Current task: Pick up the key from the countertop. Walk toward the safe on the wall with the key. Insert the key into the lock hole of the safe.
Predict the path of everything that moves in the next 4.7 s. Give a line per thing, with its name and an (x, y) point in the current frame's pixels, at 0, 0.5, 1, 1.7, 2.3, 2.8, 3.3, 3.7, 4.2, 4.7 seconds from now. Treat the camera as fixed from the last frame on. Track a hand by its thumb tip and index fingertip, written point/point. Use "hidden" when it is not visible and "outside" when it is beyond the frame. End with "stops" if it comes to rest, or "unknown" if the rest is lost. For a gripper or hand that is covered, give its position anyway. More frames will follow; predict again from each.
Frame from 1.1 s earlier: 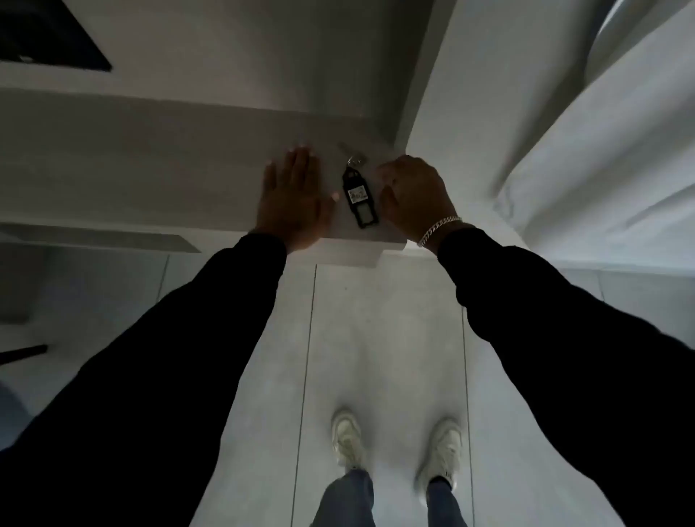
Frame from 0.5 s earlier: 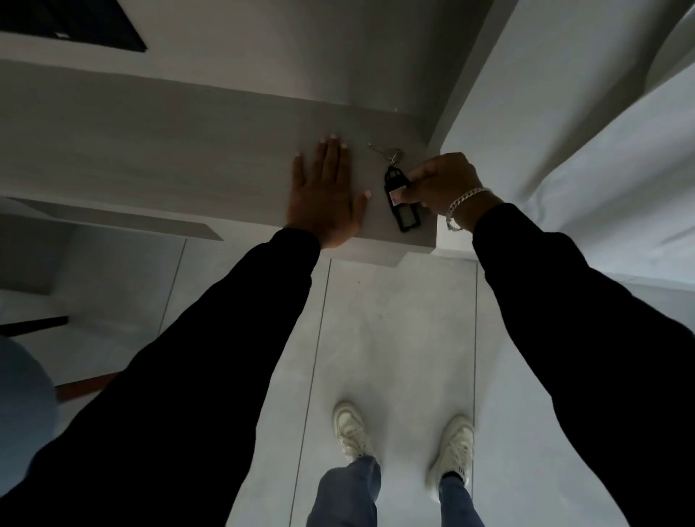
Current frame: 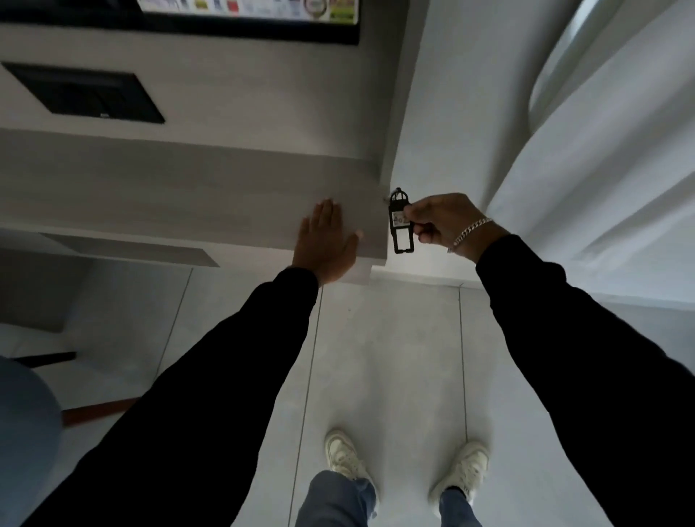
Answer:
keys with black key tag: (400, 218) (644, 221) outside outside outside outside hidden outside outside hidden
left hand: (356, 232)/(333, 203) (581, 197)/(571, 131) outside outside outside unknown
right hand: (404, 213)/(409, 215) (662, 213)/(646, 211) outside outside outside outside unknown

